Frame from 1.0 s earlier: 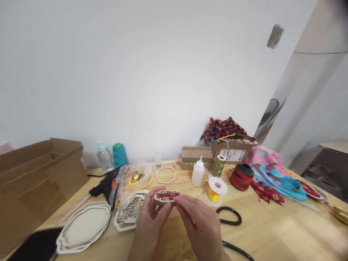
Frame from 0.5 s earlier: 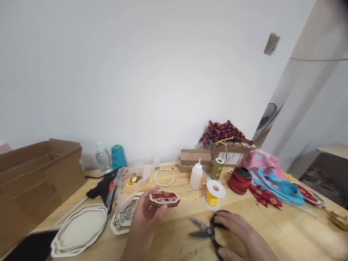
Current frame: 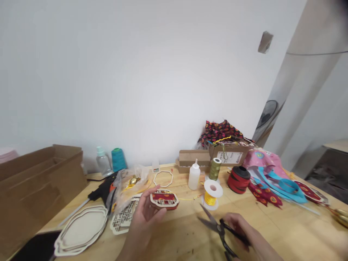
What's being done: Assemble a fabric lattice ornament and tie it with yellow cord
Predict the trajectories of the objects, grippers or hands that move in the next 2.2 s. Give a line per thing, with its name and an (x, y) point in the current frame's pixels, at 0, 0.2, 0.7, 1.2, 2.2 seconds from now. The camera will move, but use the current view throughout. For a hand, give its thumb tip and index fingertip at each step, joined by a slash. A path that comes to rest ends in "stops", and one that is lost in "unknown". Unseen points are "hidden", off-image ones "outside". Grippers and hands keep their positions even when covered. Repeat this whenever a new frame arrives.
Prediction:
black-handled scissors: (222, 231) (210, 226) (194, 225) stops
left hand: (166, 205)/(158, 189) (167, 208)/(158, 191) (168, 211)/(157, 192) (168, 210)/(155, 193) (168, 210)/(158, 200)
right hand: (234, 250)/(221, 219) (215, 249)/(204, 214) (200, 244)/(191, 214) (200, 242)/(192, 213) (201, 241)/(193, 211)

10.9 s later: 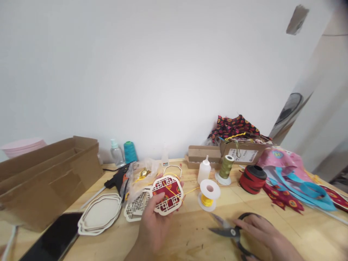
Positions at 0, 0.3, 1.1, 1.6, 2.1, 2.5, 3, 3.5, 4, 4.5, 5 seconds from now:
wooden lattice ornament with red fabric: (167, 195) (174, 195) (179, 188) (182, 187) (184, 186) (183, 185) (183, 188) (185, 190) (186, 185) stops
black-handled scissors: (236, 233) (244, 223) (249, 225) stops
left hand: (166, 192)/(162, 174) (171, 191)/(168, 180) (177, 197)/(179, 200) (180, 194)/(179, 202) (180, 196)/(181, 202) (179, 196)/(179, 202) (184, 198)/(184, 203) unknown
right hand: (253, 245)/(234, 221) (235, 226)/(225, 218) (186, 193)/(183, 207) (189, 195)/(188, 208) (191, 195)/(187, 206) (191, 194)/(185, 206) (190, 195)/(185, 207) (190, 195)/(189, 211) (192, 193)/(189, 206) (191, 194)/(187, 205) (192, 194)/(189, 208)

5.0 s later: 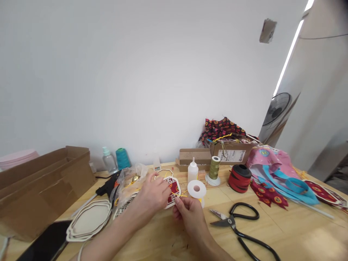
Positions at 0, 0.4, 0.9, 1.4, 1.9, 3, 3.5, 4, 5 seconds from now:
wooden lattice ornament with red fabric: (172, 190) (166, 194) (165, 199) (165, 201) (165, 201) (164, 201) (163, 197) (164, 191) (151, 189)
left hand: (167, 190)/(167, 195) (166, 203)/(171, 200) (162, 203)/(163, 211) (161, 203)/(163, 210) (163, 217)/(166, 211) (160, 211)/(166, 206) (155, 209)/(166, 203) (148, 206)/(158, 200) (149, 200)/(150, 192)
right hand: (175, 195)/(174, 210) (172, 197)/(171, 211) (167, 200)/(167, 214) (166, 201)/(168, 217) (169, 198)/(169, 217) (171, 227)/(167, 228) (171, 196)/(171, 187) (167, 184)/(171, 173) (172, 191)/(171, 187)

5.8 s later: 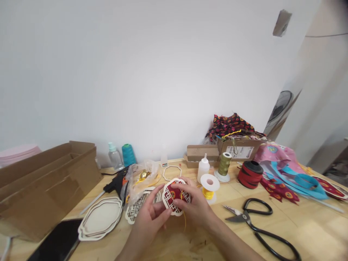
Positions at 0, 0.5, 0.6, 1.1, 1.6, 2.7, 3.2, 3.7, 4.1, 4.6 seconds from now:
wooden lattice ornament with red fabric: (176, 196) (176, 199) (176, 199) (175, 200) (172, 202) (169, 210) (169, 215) (166, 209) stops
left hand: (173, 207)/(163, 183) (167, 204)/(166, 183) (168, 204)/(166, 184) (167, 205)/(164, 184) (167, 213)/(163, 188) (163, 214)/(164, 189) (171, 222)/(169, 195) (159, 215)/(160, 188) (161, 219)/(163, 191) (158, 215)/(161, 188)
right hand: (174, 201)/(170, 186) (176, 201)/(172, 186) (176, 202)/(172, 187) (174, 205)/(170, 188) (169, 210)/(167, 194) (170, 209)/(165, 210) (168, 217)/(171, 222) (175, 213)/(171, 217) (166, 216)/(165, 215) (173, 202)/(174, 210)

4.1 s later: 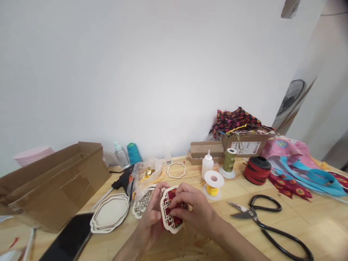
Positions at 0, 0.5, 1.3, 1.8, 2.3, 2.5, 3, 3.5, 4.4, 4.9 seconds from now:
wooden lattice ornament with red fabric: (173, 208) (171, 207) (171, 206) (168, 201) (169, 196) (170, 195) (164, 195) (161, 194) (163, 190) (161, 191)
left hand: (165, 214)/(166, 187) (162, 211)/(165, 185) (159, 211)/(163, 185) (160, 206)/(160, 183) (172, 212)/(164, 186) (173, 212)/(163, 186) (161, 208)/(153, 182) (159, 206)/(150, 184) (164, 202)/(151, 184) (164, 203)/(150, 186)
right hand: (170, 211)/(168, 211) (177, 198)/(177, 206) (183, 190)/(185, 198) (184, 189)/(182, 189) (169, 206)/(168, 215) (172, 207)/(171, 216) (170, 214)/(169, 220) (166, 228)/(165, 226) (173, 213)/(170, 217) (168, 214)/(171, 215)

